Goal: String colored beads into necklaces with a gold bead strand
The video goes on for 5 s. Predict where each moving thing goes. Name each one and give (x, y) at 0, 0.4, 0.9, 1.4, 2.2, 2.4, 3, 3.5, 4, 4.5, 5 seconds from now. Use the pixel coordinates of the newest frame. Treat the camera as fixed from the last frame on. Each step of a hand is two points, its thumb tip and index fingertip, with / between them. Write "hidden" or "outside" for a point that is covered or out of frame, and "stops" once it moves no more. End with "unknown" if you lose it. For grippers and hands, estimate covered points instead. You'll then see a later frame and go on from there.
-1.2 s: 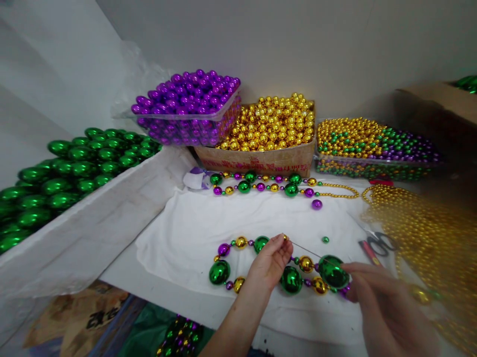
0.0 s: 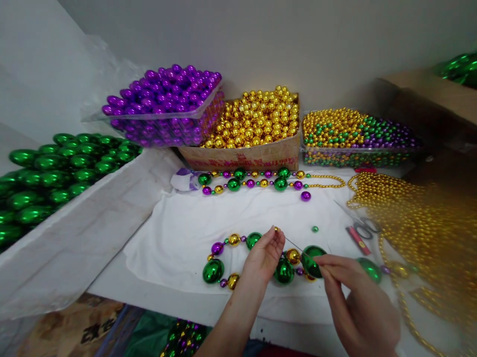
necklace of large green, purple and gold beads: (268, 270) (270, 267) (275, 263) (280, 259) (281, 257) (282, 257) (281, 256) (283, 256) (281, 258) (288, 259) (285, 261)
long beading needle: (298, 248) (296, 238) (300, 204) (316, 196) (316, 202) (319, 202) (314, 198) (311, 198) (291, 221) (331, 232) (315, 233)
small gold bead: (276, 229) (290, 231) (325, 227) (330, 230) (340, 235) (340, 235) (335, 227) (332, 229) (337, 247) (350, 255) (352, 256)
medium purple bead: (306, 196) (306, 196) (306, 196) (306, 196) (306, 196) (306, 196) (306, 196) (306, 196) (306, 196) (300, 197) (295, 197)
left hand: (273, 230)/(273, 229) (287, 232)/(285, 228) (313, 211)/(313, 214) (332, 203)/(329, 207) (325, 204)/(324, 210) (327, 201)/(326, 207) (328, 198)/(326, 205) (326, 205)/(326, 211) (320, 230)/(324, 232) (311, 205)/(315, 193) (302, 201)/(300, 194)
right hand: (326, 278)/(317, 273) (313, 257)/(303, 252) (334, 225)/(325, 229) (344, 223)/(342, 227) (338, 226)/(336, 221) (341, 226)/(337, 219) (366, 214)/(361, 220) (349, 224)/(345, 227) (345, 245)/(342, 244) (365, 249)/(364, 259) (361, 252)/(363, 257)

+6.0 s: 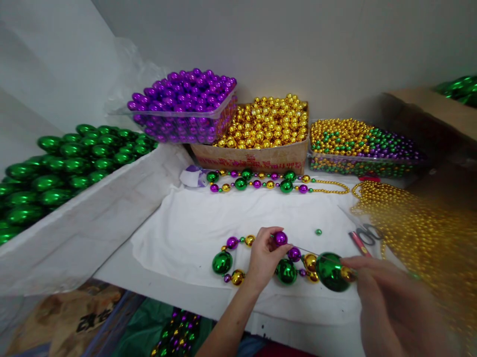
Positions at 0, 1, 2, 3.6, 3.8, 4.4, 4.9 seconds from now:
necklace of large green, purple and gold beads: (279, 268) (282, 266) (285, 265) (275, 256) (274, 256) (274, 254) (281, 257)
long beading needle: (307, 252) (305, 251) (299, 249) (253, 175) (254, 176) (257, 162) (296, 180)
small gold bead: (345, 274) (335, 276) (317, 269) (280, 214) (279, 212) (278, 205) hidden
medium purple bead: (280, 239) (281, 240) (285, 239) (278, 203) (277, 203) (274, 194) (291, 218)
left hand: (290, 246)/(284, 232) (290, 247)/(286, 233) (294, 248)/(287, 231) (271, 190)/(274, 195) (270, 190)/(273, 196) (269, 177)/(273, 181) (295, 197)/(298, 201)
right hand: (359, 271)/(349, 267) (340, 281)/(329, 274) (323, 275)/(309, 272) (286, 207)/(283, 210) unknown

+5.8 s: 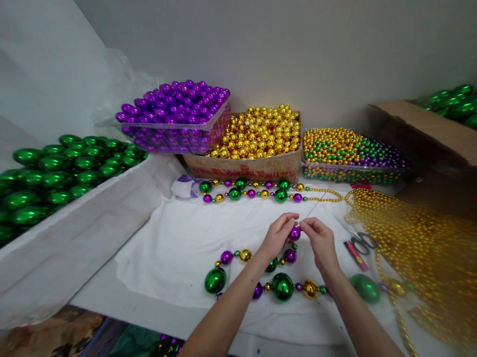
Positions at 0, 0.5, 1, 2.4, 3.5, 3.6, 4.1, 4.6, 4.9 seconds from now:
necklace of large green, purple and gold beads: (277, 276) (278, 276) (277, 276) (278, 269) (284, 273) (280, 274) (279, 274) (278, 272) (267, 271)
long beading needle: (313, 209) (320, 207) (316, 200) (324, 188) (352, 231) (357, 215) (327, 228) (307, 228) (307, 223)
small gold bead: hidden hidden (294, 236) hidden (340, 249) (330, 257) (317, 259) (309, 259) hidden
medium purple bead: (294, 233) (298, 245) (299, 246) (308, 249) (365, 262) (354, 268) (334, 267) (324, 264) (323, 262)
left hand: (296, 221)/(301, 217) (297, 226)/(302, 222) (295, 228)/(302, 226) (279, 230)/(281, 240) (270, 260)/(269, 259) (258, 258)/(258, 258) (247, 247)/(247, 245) (239, 234)/(245, 230) (304, 272)/(308, 251)
right hand: (302, 223)/(301, 226) (304, 221)/(306, 227) (315, 219)/(318, 228) (322, 225)/(323, 228) (380, 243)/(380, 246) (362, 245)/(363, 249) (336, 248)/(339, 254) (320, 248)/(323, 256) (316, 244)/(315, 251)

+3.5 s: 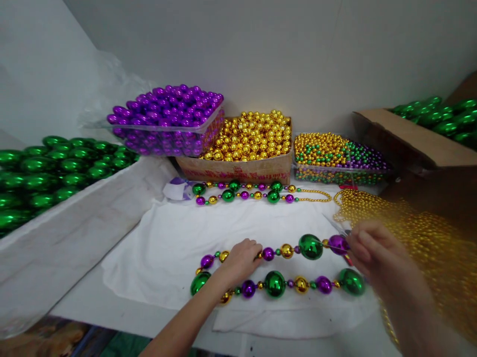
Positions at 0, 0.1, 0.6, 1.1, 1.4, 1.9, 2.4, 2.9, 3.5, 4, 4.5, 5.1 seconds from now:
necklace of large green, purple and gold beads: (276, 271) (273, 273) (272, 273) (271, 272) (260, 270) (263, 265) (271, 272) stops
long beading needle: (335, 225) (341, 211) (316, 226) (297, 226) (297, 221) (324, 219) (319, 222) (305, 225) (283, 240) (284, 239) (280, 215) (292, 207)
small gold bead: (326, 243) (318, 251) (306, 255) (300, 254) hidden hidden hidden (296, 255) stops
medium purple bead: (338, 244) (331, 252) (318, 256) (310, 255) (305, 248) (310, 255) (305, 257) stops
small green bead: hidden (305, 240) (305, 240) (305, 240) (305, 240) (305, 240) (305, 240) (289, 221) (262, 213) (264, 214) (291, 228) (307, 240)
left hand: (262, 259)/(262, 259) (251, 258)/(251, 258) (240, 247)/(241, 245) (232, 235)/(238, 231) (294, 268)/(298, 248) (304, 267)/(306, 256) (304, 247)/(308, 241) (289, 222)/(289, 222) (261, 215)/(263, 212) (263, 216)/(264, 213) (291, 224)/(291, 225) (303, 217)/(309, 220)
right hand: (359, 235)/(360, 238) (345, 238)/(346, 242) (324, 244)/(327, 250) (309, 245)/(312, 252) (305, 240)/(305, 247) (325, 238)/(325, 243) (324, 245)/(324, 248) (311, 247)/(311, 251) (298, 260)/(300, 268) (299, 258)/(301, 267) (298, 241)/(302, 244) (304, 233)/(300, 229)

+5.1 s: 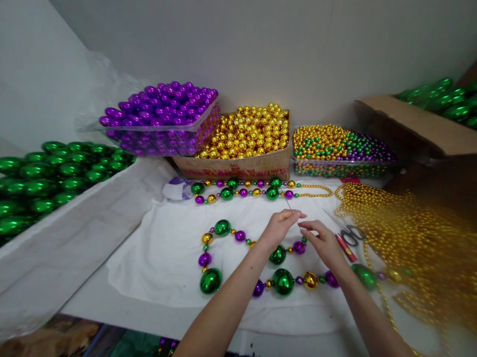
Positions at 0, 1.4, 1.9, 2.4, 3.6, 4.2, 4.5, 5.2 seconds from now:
necklace of large green, purple and gold beads: (270, 270) (270, 270) (267, 266) (272, 265) (285, 266) (289, 268) (287, 268) (274, 282)
long beading needle: (289, 204) (322, 198) (325, 198) (303, 228) (312, 211) (308, 211) (309, 213) hidden
medium purple bead: (299, 247) (299, 247) (284, 251) (274, 253) (264, 228) (252, 238) (252, 238) (217, 234)
left hand: (300, 215)/(307, 217) (285, 269)/(294, 254) (313, 239)/(312, 241) (287, 227)/(287, 233) (276, 209)/(271, 211) (262, 215)/(257, 215) (265, 216)/(261, 217) (242, 201)/(242, 206)
right hand: (303, 231)/(299, 227) (315, 226)/(316, 228) (317, 227)/(316, 230) (380, 236)/(381, 241) outside outside outside (355, 217)/(342, 216)

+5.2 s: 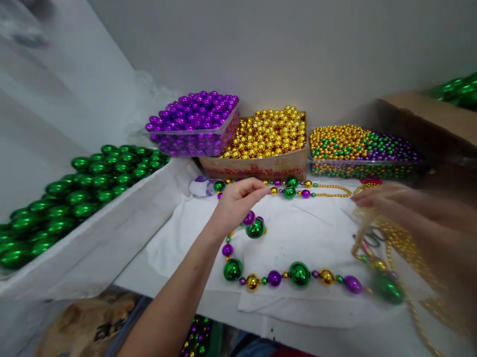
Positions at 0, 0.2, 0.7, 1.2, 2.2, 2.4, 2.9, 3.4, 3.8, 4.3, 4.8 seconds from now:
necklace of large green, purple and gold beads: (294, 267) (290, 266) (308, 255) (314, 254) (315, 252) (313, 253) (310, 254) (311, 255) (307, 253) (312, 252) (307, 251)
long beading needle: hidden hidden hidden hidden (350, 218) (349, 219) hidden hidden hidden hidden (328, 211)
medium purple bead: (248, 217) (260, 220) (288, 227) (314, 234) (314, 231) (313, 231) (314, 230) (316, 231) (316, 232) (318, 230) (302, 223)
black-handled scissors: (371, 235) (371, 235) (371, 235) (371, 235) (360, 220) (360, 220) (421, 286) (388, 240) (384, 244) (384, 230) (360, 222)
left hand: (269, 191)/(268, 196) (264, 176)/(262, 183) (337, 204)/(332, 212) (341, 208)/(331, 213) (340, 213)/(329, 214) (339, 212)/(330, 213) (337, 208)/(329, 207) (337, 212)/(328, 211) (335, 211)/(326, 211) (336, 211)/(327, 212) (316, 201)/(309, 203)
right hand: (376, 203)/(363, 204) (364, 195)/(358, 195) (332, 217)/(332, 223) (320, 221)/(316, 235) (369, 228)/(362, 223) (369, 229)/(361, 220) (428, 303)/(403, 274) (388, 245)/(374, 239) (387, 250)/(375, 247) (377, 228)/(367, 228) (365, 228)/(360, 225)

